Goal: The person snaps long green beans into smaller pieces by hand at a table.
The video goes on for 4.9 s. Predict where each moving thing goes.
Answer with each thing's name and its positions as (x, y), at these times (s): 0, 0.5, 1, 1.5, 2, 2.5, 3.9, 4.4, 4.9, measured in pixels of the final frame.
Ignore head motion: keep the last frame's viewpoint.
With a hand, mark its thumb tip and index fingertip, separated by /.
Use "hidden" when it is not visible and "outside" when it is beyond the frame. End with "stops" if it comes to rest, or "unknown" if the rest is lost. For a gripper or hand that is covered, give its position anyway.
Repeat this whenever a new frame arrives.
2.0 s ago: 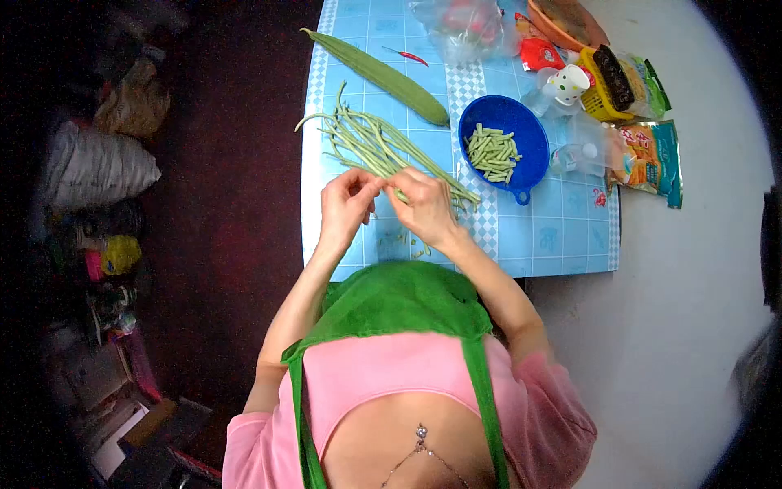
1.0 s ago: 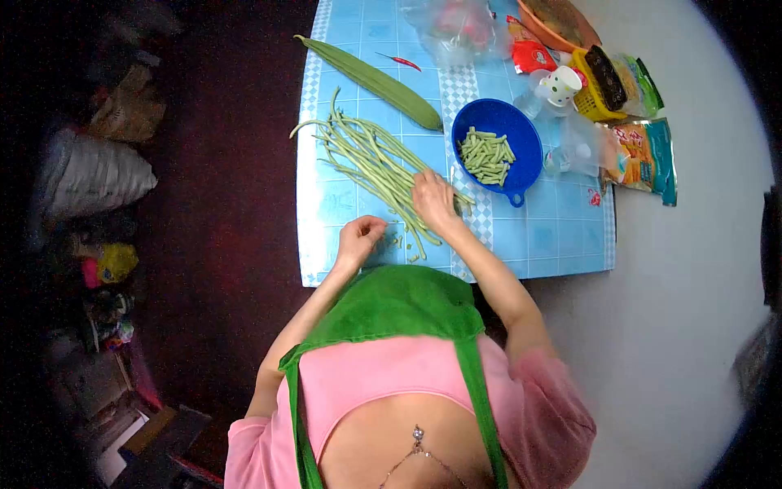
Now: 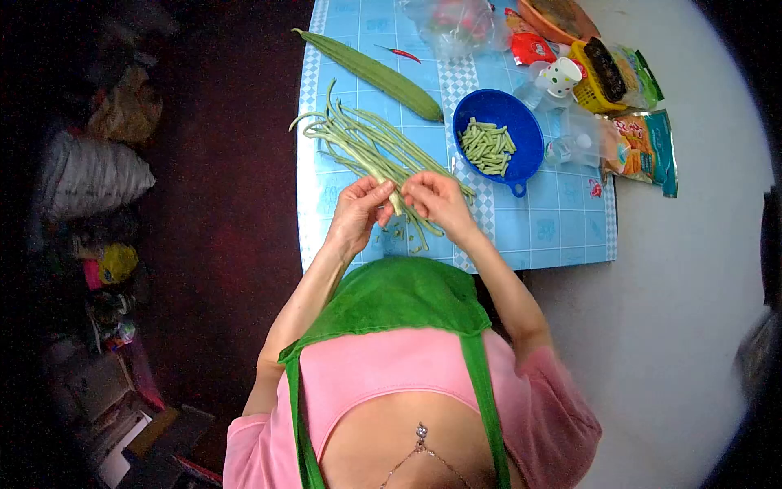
thick pale long bean: (357, 154) (334, 165) (316, 156) (353, 160) (359, 144) (354, 151) (356, 142) (335, 141) (325, 141)
left hand: (389, 183)/(392, 189) (407, 200)/(399, 191) (403, 198)/(390, 189) (391, 203)/(387, 195) (379, 190)/(385, 191) (381, 189)/(386, 179) (390, 211)/(384, 179) (380, 189)/(383, 187) (369, 185)/(370, 173)
right hand: (410, 184)/(403, 190) (412, 210)/(416, 211) (403, 211)/(406, 209) (405, 218)/(406, 220) (396, 215)/(401, 212) (410, 193)/(398, 193) (417, 208)/(418, 206) (384, 195)/(391, 203) (386, 202)/(384, 207)

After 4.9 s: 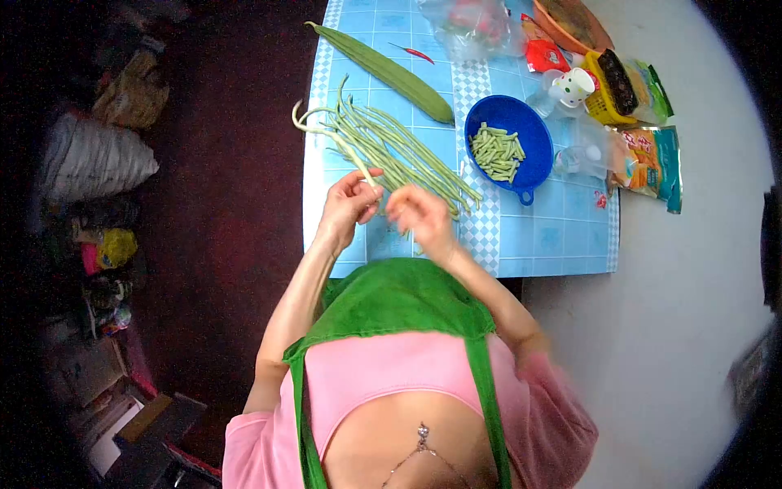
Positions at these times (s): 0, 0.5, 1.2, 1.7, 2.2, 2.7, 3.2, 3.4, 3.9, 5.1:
thick pale long bean: (336, 138) (365, 153) (365, 134) (369, 153) (344, 150) (366, 132) (359, 159) (351, 154) (382, 154) (389, 163)
handful of snapped bean pieces: hidden hidden hidden hidden (407, 208) (414, 184) (402, 201) (412, 201) (414, 181) (416, 183)
left hand: (379, 186)/(380, 174) (385, 181)/(392, 187) (405, 195)/(397, 169) (388, 177)/(391, 178) (372, 162)/(377, 166) (401, 191)/(399, 171) (381, 167)/(388, 171) (368, 162)/(378, 161) (398, 187)/(397, 172) (389, 176)/(393, 173)
right hand: (397, 205)/(393, 210) (389, 196)/(389, 198) (397, 180)/(392, 191) (397, 183)/(397, 199) (381, 208)/(388, 207) (395, 175)/(391, 187) (391, 181)/(387, 189) (404, 181)/(396, 188) (393, 176)/(389, 187) (392, 179)/(390, 189)

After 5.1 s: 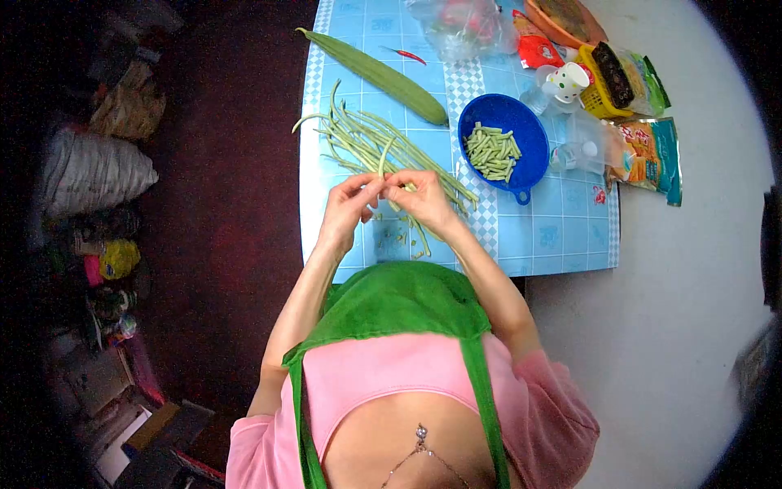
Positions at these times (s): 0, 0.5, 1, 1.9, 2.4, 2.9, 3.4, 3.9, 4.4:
thick pale long bean: (381, 169) (365, 163) (385, 169) (393, 183) (395, 192) (412, 194) hidden hidden hidden
slender long green bean: hidden hidden hidden hidden hidden hidden hidden (401, 138) (351, 157)
handful of snapped bean pieces: (409, 188) (503, 147) hidden hidden hidden hidden hidden hidden hidden
left hand: (381, 182)/(386, 179) (369, 181)/(378, 170) (374, 191)/(376, 193) (391, 187)/(387, 197) (388, 185)/(391, 196) (403, 189)/(409, 199) (390, 231)/(392, 223) (395, 224)/(397, 225) (386, 178)/(393, 183)
right hand: (384, 185)/(384, 195) (493, 137)/(492, 135) (384, 183)/(396, 190) (407, 172)/(405, 164) (402, 199)/(406, 198) (418, 197)/(422, 196) (509, 142)/(508, 138) (450, 195)/(452, 189) (419, 203)/(407, 211)

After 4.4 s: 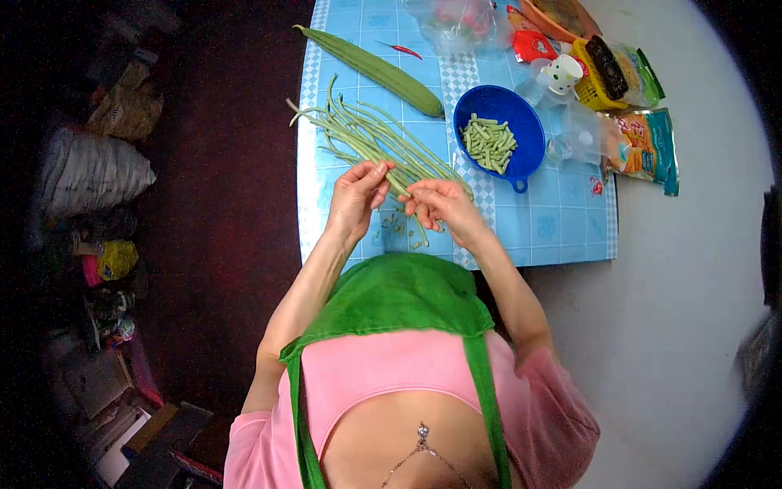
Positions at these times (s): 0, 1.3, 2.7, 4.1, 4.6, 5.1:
slender long green bean: (348, 143) (326, 120) (358, 132) (374, 144) (358, 138) (365, 163)
left hand: (383, 164)/(390, 168) (380, 163)/(375, 174) (380, 168)/(384, 170) (386, 181)/(385, 164) (375, 175)/(376, 158) (365, 165)/(373, 165)
right hand: (417, 189)/(404, 197) (401, 194)/(406, 201) (381, 198)/(384, 200) (384, 172)/(384, 178) (404, 160)/(398, 168) (377, 187)/(376, 192)

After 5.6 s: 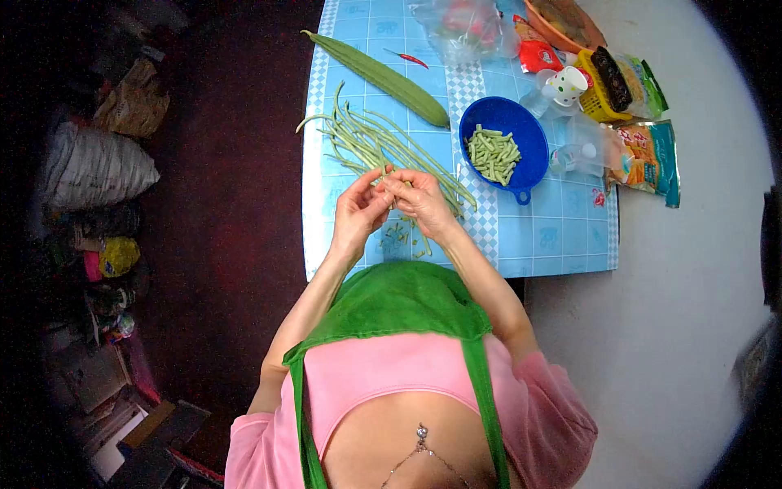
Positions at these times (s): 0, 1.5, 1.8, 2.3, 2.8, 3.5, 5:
long green bean: hidden hidden hidden (402, 148) (401, 143) (329, 142) (336, 159)
left hand: (392, 193)/(389, 170) (388, 180)/(385, 189) (397, 197)/(397, 203) (383, 223)/(386, 219) (395, 222)/(397, 223) (383, 173)/(386, 178) (377, 177)/(375, 189)
right hand: (391, 178)/(385, 188) (396, 191)/(399, 189) (447, 165)/(448, 164) (463, 189)/(464, 183) (453, 202)/(461, 199) (415, 202)/(407, 215) (394, 194)/(399, 191)

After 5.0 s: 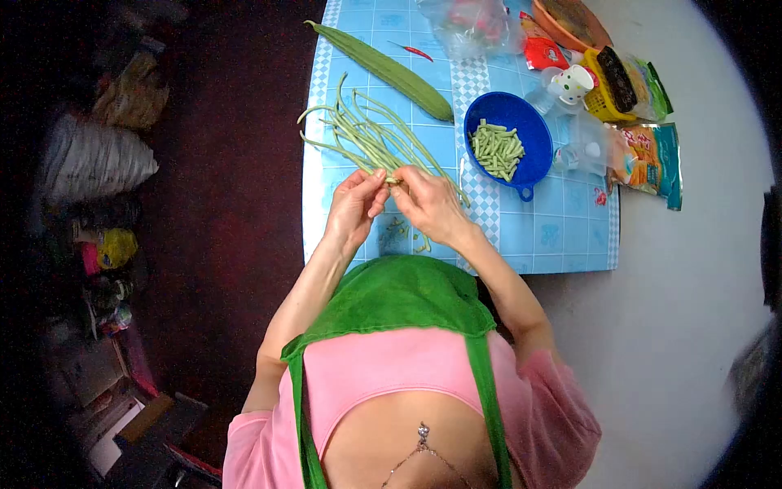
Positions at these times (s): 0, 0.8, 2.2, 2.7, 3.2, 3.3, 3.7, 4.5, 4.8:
long green bean: (338, 150) (343, 132) (365, 146) (370, 118) (372, 144) (378, 141) (390, 109) stops
left hand: (380, 170)/(377, 182) (389, 172)/(378, 182) (389, 176)/(396, 182) (401, 189)/(393, 159) (380, 174)/(389, 177) (390, 176)/(394, 173) (404, 185)/(397, 158) (407, 194)/(399, 162) (407, 194)/(399, 161)
right hand: (397, 187)/(403, 184) (387, 190)/(393, 193) (401, 207)/(399, 208) (390, 176)/(388, 178) (376, 211)/(379, 209) (364, 230)/(367, 228) (410, 156)/(398, 166) (407, 177)/(403, 172) (408, 171)/(400, 175)

